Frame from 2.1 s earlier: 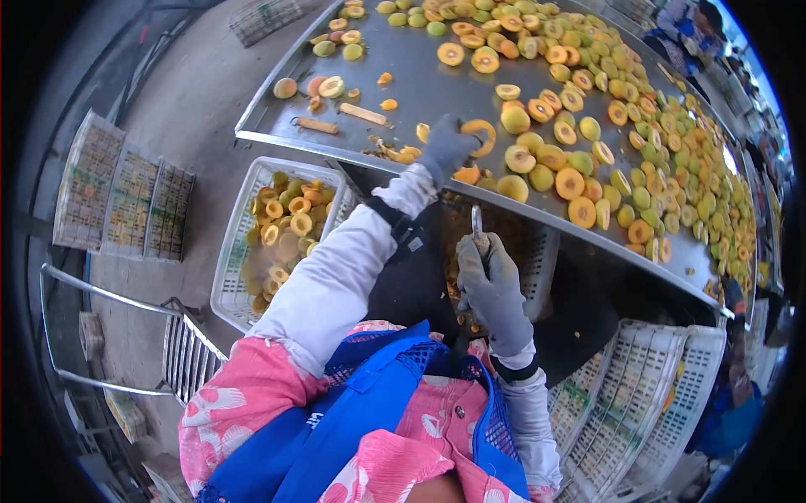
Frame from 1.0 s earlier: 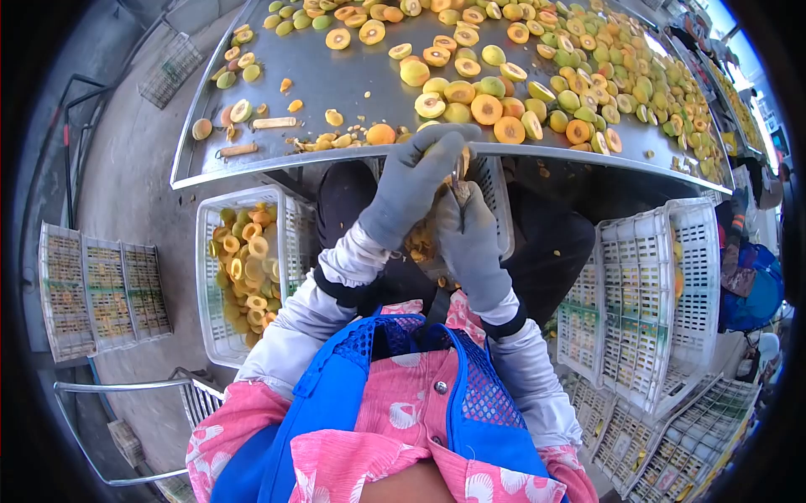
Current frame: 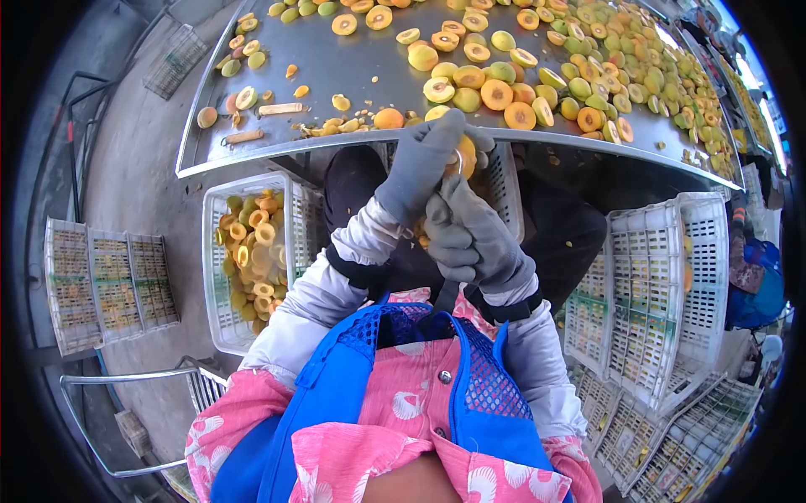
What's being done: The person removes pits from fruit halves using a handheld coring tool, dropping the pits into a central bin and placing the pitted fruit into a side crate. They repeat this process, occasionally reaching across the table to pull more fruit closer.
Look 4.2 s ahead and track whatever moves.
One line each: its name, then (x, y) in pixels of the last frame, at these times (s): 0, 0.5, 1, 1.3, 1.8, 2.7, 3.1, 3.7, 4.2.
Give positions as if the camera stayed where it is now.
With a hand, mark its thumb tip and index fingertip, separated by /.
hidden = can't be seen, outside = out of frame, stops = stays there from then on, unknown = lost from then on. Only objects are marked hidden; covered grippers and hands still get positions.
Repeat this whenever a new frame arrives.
metal loop coring tool: (456, 169) (437, 162) (505, 177) (433, 174) (450, 144) (450, 160) (448, 161) (460, 160) (464, 174)
yellow peach half: (438, 89) (438, 89) (444, 91) (408, 98) (442, 128) (447, 138) (456, 146) (311, 176) hidden
left hand: (457, 116)/(481, 142) (255, 186)/(250, 188) (448, 102)/(448, 76) (414, 106)/(399, 74) (448, 137)/(443, 103) (447, 117)/(451, 130) (448, 116)/(465, 131) (298, 159)/(302, 158) (456, 111)/(441, 100)
right hand: (461, 172)/(444, 219) (443, 169)/(428, 199) (500, 188)/(489, 206) (427, 189)/(425, 208) (439, 165)/(442, 175) (444, 169)/(432, 197) (453, 161)/(438, 202) (466, 164)/(450, 196) (463, 176)/(476, 180)

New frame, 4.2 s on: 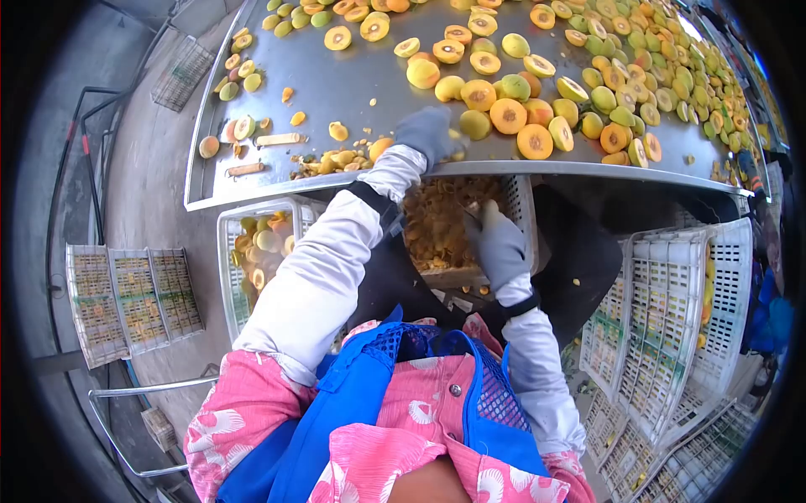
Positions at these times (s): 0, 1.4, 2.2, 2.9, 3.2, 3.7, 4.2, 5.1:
metal loop coring tool: (471, 211) (458, 238) (446, 249) (459, 228) (460, 213) (514, 194) (474, 207) (475, 221)
yellow peach half: (456, 142) (456, 206) (451, 222) (308, 219) hidden hidden hidden hidden
yellow peach half: (474, 123) (474, 123) (474, 123) (474, 123) (474, 123) (475, 120) (462, 200) (455, 227)
left hand: (461, 140)/(445, 126) (441, 176)/(461, 168) (421, 179)/(486, 198) (292, 209)/(294, 204) (381, 179)/(373, 159) (476, 135)/(473, 109) (446, 169)/(481, 168) (443, 205)/(478, 176)
right hand: (469, 215)/(484, 217) (439, 248)/(453, 239) (444, 250)/(430, 292) (450, 241)/(447, 261) (455, 230)/(475, 231) (512, 207)/(493, 228) (458, 233)/(464, 238) (460, 245)/(463, 240)

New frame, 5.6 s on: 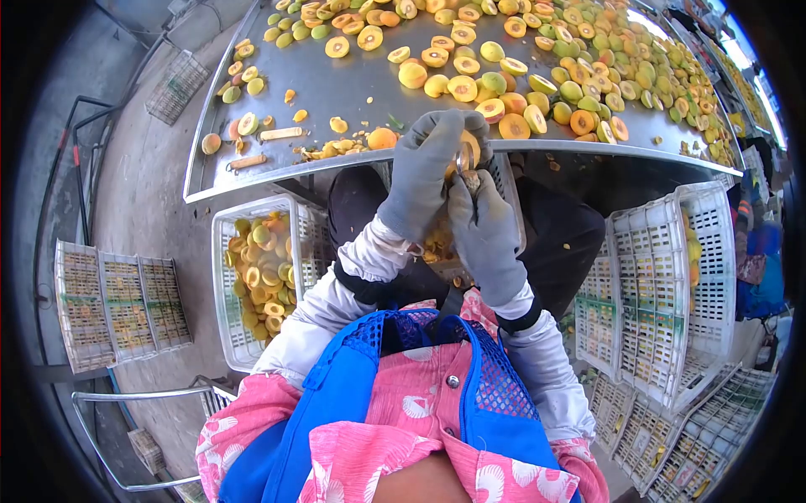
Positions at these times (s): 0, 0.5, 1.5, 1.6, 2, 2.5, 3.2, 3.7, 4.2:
metal loop coring tool: (465, 170) (470, 177) (446, 172) (458, 171) (449, 173) (466, 148) (444, 156) (439, 170) (441, 177)
yellow peach half: (465, 151) (473, 151) (429, 167) (411, 163) hidden hidden hidden hidden hidden
blushed yellow peach half: (412, 74) (412, 74) (412, 74) (412, 74) (412, 74) (424, 78) (437, 139) (439, 147) (443, 152)
left hand: (449, 115)/(478, 123) (452, 112)/(479, 115) (426, 138)/(454, 147) (424, 154)/(409, 154) (357, 132)/(345, 116) (424, 80)/(430, 72) (410, 108)/(447, 109) (416, 110)/(446, 120) (436, 116)/(454, 130)
right hand: (451, 185)/(461, 188) (450, 187)/(444, 194) (444, 185)/(436, 216) (453, 182)/(445, 209) (442, 186)/(448, 198) (456, 158)/(458, 170) (436, 175)/(440, 183) (428, 186)/(435, 184) (430, 174)/(429, 194)

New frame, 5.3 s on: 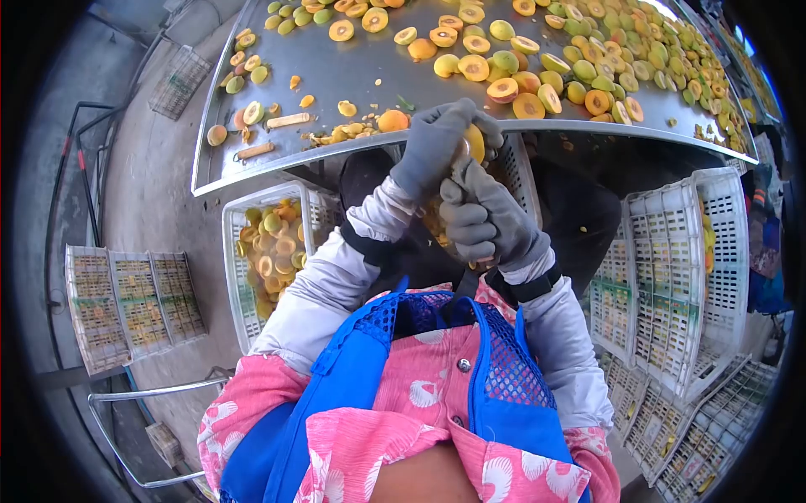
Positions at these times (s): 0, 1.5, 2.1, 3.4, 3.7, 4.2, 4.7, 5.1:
metal loop coring tool: (462, 153) (480, 174) (480, 145) (473, 177) (472, 172) (508, 166) (463, 121) (459, 154)
small yellow peach half: (446, 65) (452, 68) (475, 128) (417, 166) hidden hidden hidden hidden
deep orange peach half: (422, 49) (422, 49) (422, 49) (422, 49) (422, 49) (430, 50) (450, 106) (456, 127)
left hand: (467, 102)/(488, 128) (454, 76)/(452, 59) (460, 95)/(492, 103) (396, 136)/(416, 141) (288, 185)/(279, 179) (436, 61)/(425, 42) (448, 87)/(455, 86) (439, 97)/(460, 106)
right hand: (473, 154)/(460, 197) (475, 175)/(487, 178) (471, 163)/(470, 165) (481, 181)/(464, 214) (472, 179)/(467, 205) (505, 172)/(499, 191) (459, 138)/(464, 149) (444, 160)/(446, 175)

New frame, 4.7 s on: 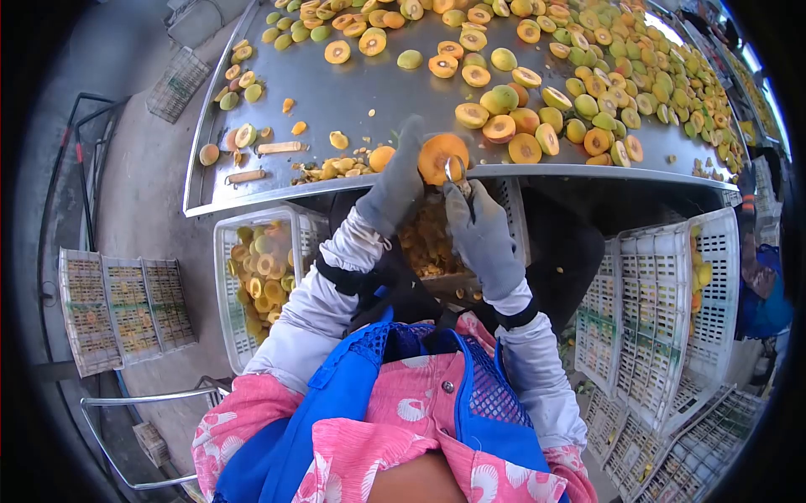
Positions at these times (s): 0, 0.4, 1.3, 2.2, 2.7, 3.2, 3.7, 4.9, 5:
metal loop coring tool: (455, 175) (447, 217) (484, 239) outside outside (488, 8) (545, 32) (466, 219) (470, 218)
deep orange peach half: (442, 158) (445, 192) (310, 223) hidden hidden hidden hidden hidden hidden
heap of peach halves: (472, 23) (472, 23) (472, 23) (472, 23) outside (474, 45) (489, 80) (462, 111) (462, 111)
left hand: (441, 139)/(449, 134) (429, 158)/(451, 165) (324, 219)/(315, 213) (342, 8)/(324, 7) outside (449, 29)/(448, 17) (467, 69)/(453, 62) (440, 179)/(462, 182) (448, 178)/(464, 177)
right hand: (449, 194)/(453, 203) (431, 224)/(433, 236) (474, 248)/(478, 263) outside/(536, 1) outside (490, 15)/(493, 18) (535, 44)/(540, 40) (459, 237)/(460, 239) (463, 232)/(464, 232)

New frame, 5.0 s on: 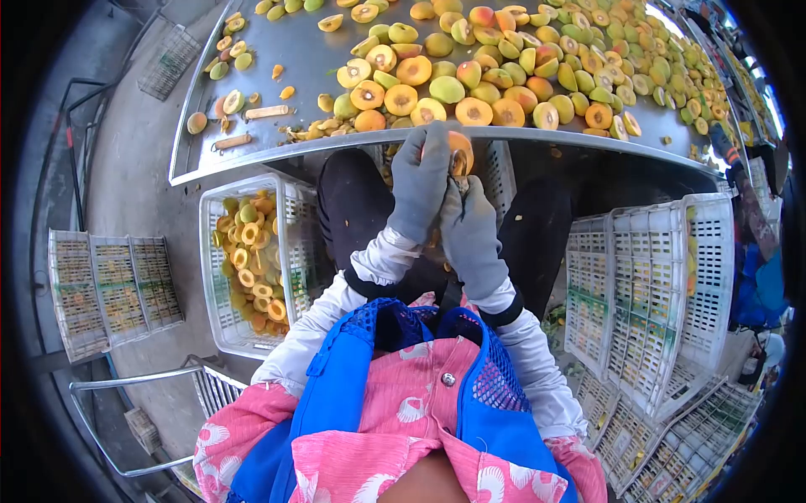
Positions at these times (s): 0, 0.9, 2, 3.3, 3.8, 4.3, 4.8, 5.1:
metal loop coring tool: (458, 172) (454, 164) (448, 159) (455, 152) (453, 144) (465, 162) (436, 192) (437, 175)
red-orange peach half: (458, 152) (458, 151) (455, 150) (463, 147) (459, 135) (378, 155) hidden hidden
left hand: (436, 128)/(452, 130) (456, 134)/(453, 133) (435, 108)/(461, 127) (457, 109)/(465, 132) (436, 94)/(464, 111) (363, 141)/(377, 131) (287, 297)/(282, 301) (240, 196)/(239, 195)
right hand: (450, 186)/(451, 187) (450, 176)/(437, 205) (444, 168)/(432, 204) (454, 159)/(444, 202) (462, 156)/(448, 188) (452, 180)/(456, 184) (428, 205)/(432, 212) (425, 187)/(433, 196)

